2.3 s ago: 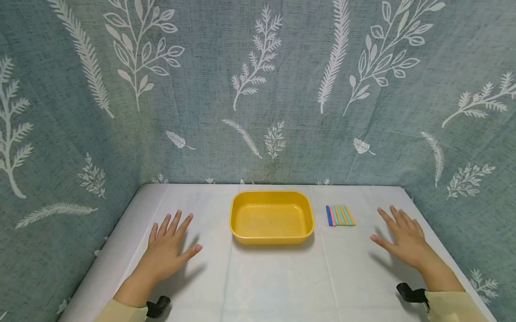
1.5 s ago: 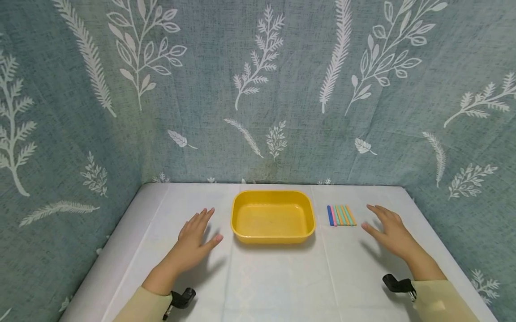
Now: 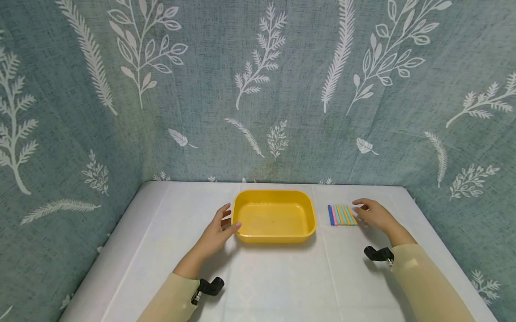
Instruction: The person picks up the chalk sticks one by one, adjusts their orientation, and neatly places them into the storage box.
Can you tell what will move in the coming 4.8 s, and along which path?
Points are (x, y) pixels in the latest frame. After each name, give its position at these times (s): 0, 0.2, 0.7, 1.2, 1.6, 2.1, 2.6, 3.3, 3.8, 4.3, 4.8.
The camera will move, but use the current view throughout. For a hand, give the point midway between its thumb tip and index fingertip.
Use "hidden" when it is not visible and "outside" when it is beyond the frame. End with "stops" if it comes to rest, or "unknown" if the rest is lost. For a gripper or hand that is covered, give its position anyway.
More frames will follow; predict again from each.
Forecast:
orange chalk stick: (352, 215) (352, 215) (352, 215) (352, 215) (352, 215) (353, 215) (354, 216) (352, 211) (345, 206) (329, 197) (306, 197)
right hand: (345, 206) (344, 206) (343, 207) (340, 208) (342, 210) (344, 211) (346, 209) (343, 204) (336, 199) (321, 191) (299, 191)

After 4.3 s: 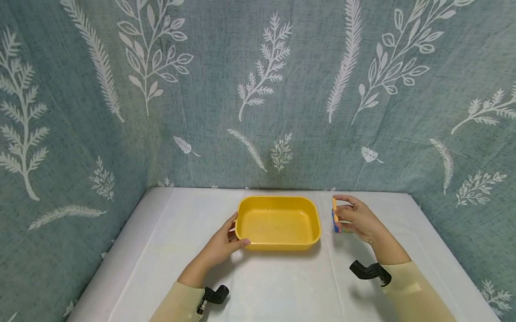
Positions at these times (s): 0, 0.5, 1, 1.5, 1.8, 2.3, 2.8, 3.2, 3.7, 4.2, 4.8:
orange chalk stick: (335, 209) (310, 209) (291, 208) (273, 210) (268, 213) (261, 219) (258, 222) (257, 224) (257, 224) (247, 225) (247, 225)
right hand: (326, 203) (303, 202) (283, 201) (266, 203) (260, 207) (253, 215) (249, 218) (248, 219) (249, 219) (249, 219) (254, 219)

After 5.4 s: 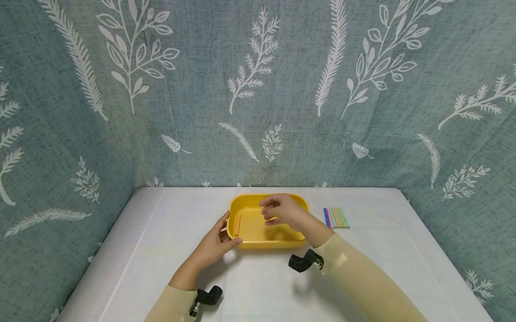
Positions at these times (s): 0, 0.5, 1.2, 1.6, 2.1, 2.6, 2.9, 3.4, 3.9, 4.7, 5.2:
right hand: (255, 208) (266, 205) (290, 204) (307, 205) (325, 207) (336, 207) (338, 208) (336, 210) (335, 212) (336, 214) (342, 213)

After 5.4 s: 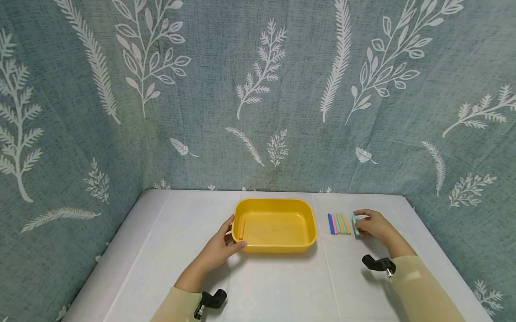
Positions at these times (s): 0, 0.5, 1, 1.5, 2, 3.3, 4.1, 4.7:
mint green chalk stick: (356, 225) (355, 222) (350, 217) (341, 210) (324, 205) (277, 210) (263, 217) (257, 222)
right hand: (347, 218) (346, 215) (342, 209) (332, 203) (316, 198) (270, 203) (255, 213) (249, 217)

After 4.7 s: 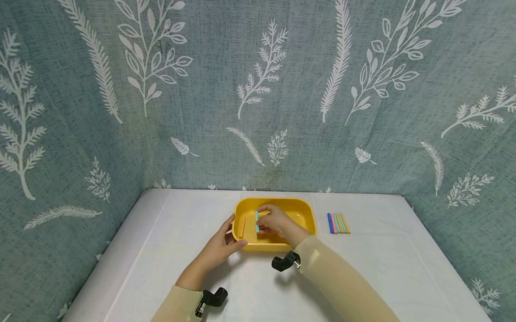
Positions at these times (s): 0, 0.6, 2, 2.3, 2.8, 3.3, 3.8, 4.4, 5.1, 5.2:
mint green chalk stick: (257, 222) (255, 225) (251, 228) (246, 229) stops
right hand: (249, 217) (247, 221) (246, 221) (244, 221) (251, 218) (260, 215) (272, 211) (294, 208) (324, 206) (330, 207)

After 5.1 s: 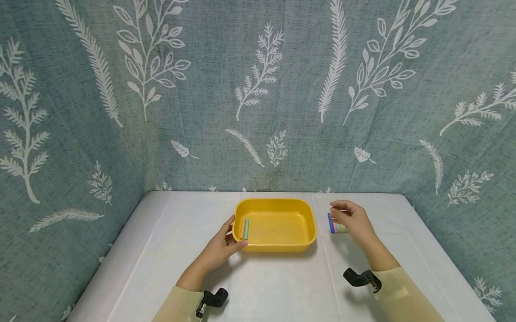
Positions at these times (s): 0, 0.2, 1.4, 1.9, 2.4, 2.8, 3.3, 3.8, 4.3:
right hand: (323, 206) (330, 206) (342, 213) (339, 216) (335, 216) (336, 218) (338, 218) stops

